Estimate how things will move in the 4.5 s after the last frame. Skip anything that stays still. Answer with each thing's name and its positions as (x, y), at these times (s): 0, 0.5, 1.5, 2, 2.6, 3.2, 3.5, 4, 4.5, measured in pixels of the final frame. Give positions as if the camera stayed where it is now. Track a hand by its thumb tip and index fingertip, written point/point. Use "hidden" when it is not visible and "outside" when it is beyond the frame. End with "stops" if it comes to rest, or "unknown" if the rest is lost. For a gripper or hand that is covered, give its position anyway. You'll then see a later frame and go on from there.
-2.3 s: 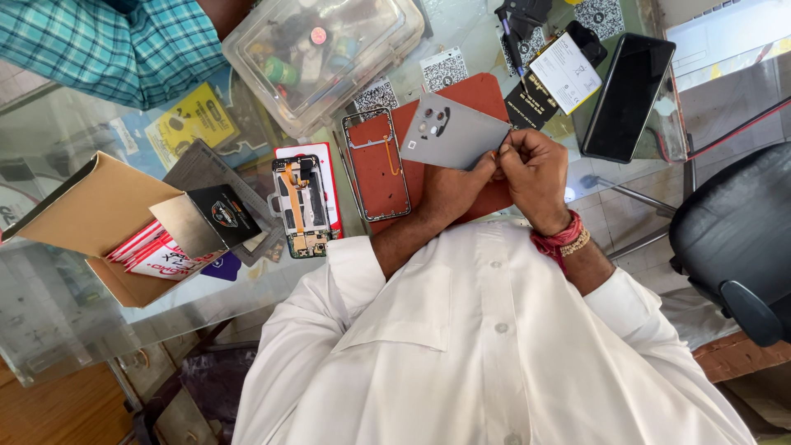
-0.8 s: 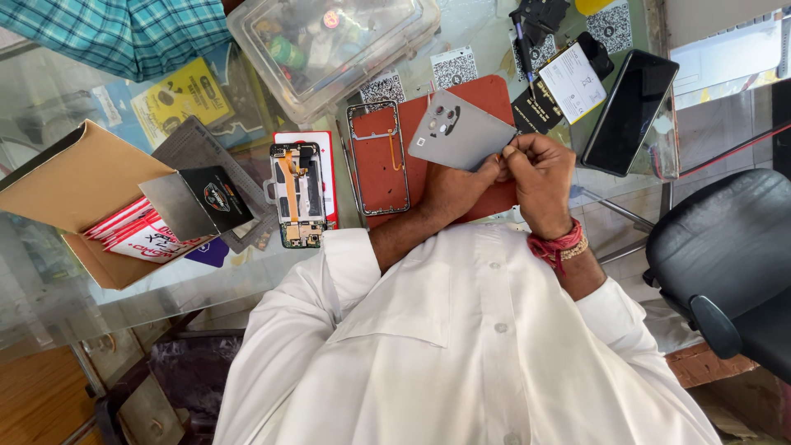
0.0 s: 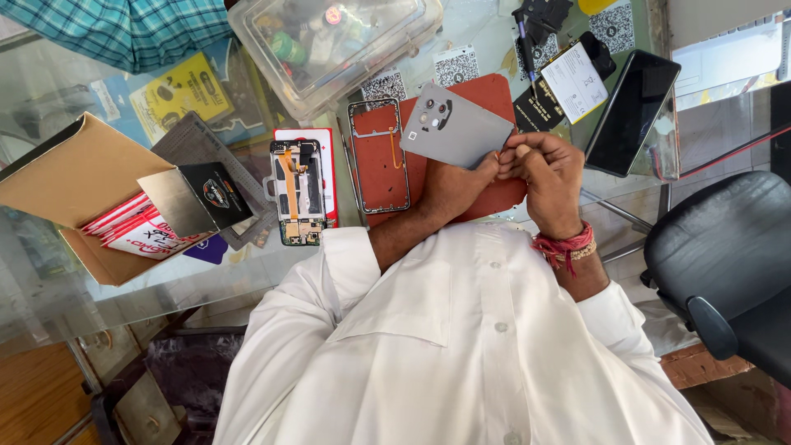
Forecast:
grey phone back cover: (456, 129) (471, 118) (573, 125) (568, 135) (569, 136) (571, 134) (571, 133) (575, 131) (581, 136)
left hand: (492, 156)/(493, 145) (488, 168)/(491, 152) (491, 141)/(496, 139) (492, 143)/(497, 141) (489, 144)/(493, 139) (488, 143)/(494, 140) (490, 141)/(495, 139) (484, 144)/(493, 138) (480, 136)/(479, 159)
right hand: (524, 150)/(511, 146) (514, 152)/(516, 133) (509, 143)/(504, 140) stops

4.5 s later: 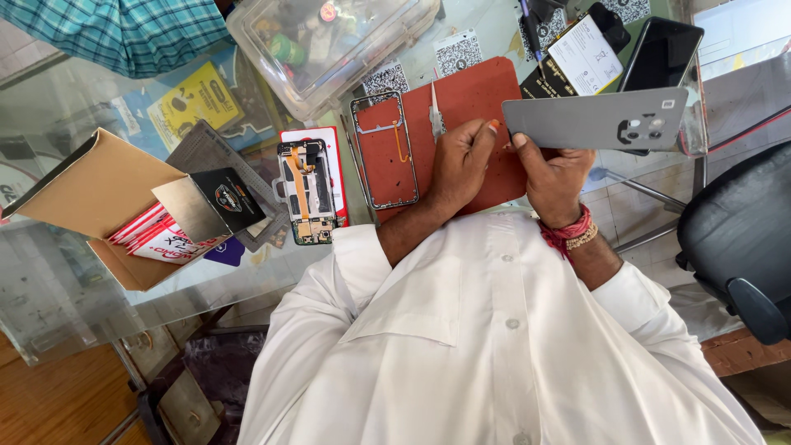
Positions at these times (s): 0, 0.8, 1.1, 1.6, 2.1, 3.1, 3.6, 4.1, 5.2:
grey phone back cover: (595, 121) (588, 136) (591, 128) (584, 131) (596, 125) (593, 132) stops
left hand: (488, 127)/(489, 151) (501, 135)/(509, 132) (495, 138)/(505, 127) (499, 134)/(505, 124) (480, 132)/(493, 137) (506, 135)/(513, 129) stops

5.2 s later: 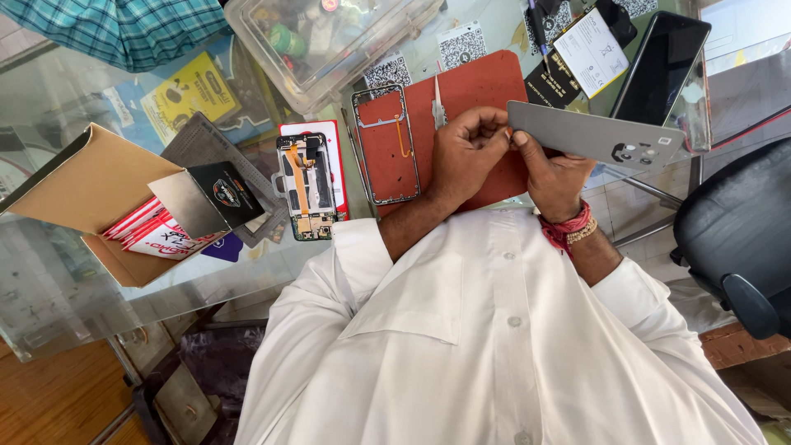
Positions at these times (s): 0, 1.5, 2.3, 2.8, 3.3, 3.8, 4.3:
left hand: (506, 131)/(509, 122) (505, 132)/(511, 126) (503, 133)/(511, 125) (506, 132)/(511, 125) (508, 133)/(510, 125) (511, 134)/(506, 133) (495, 134)/(495, 144)

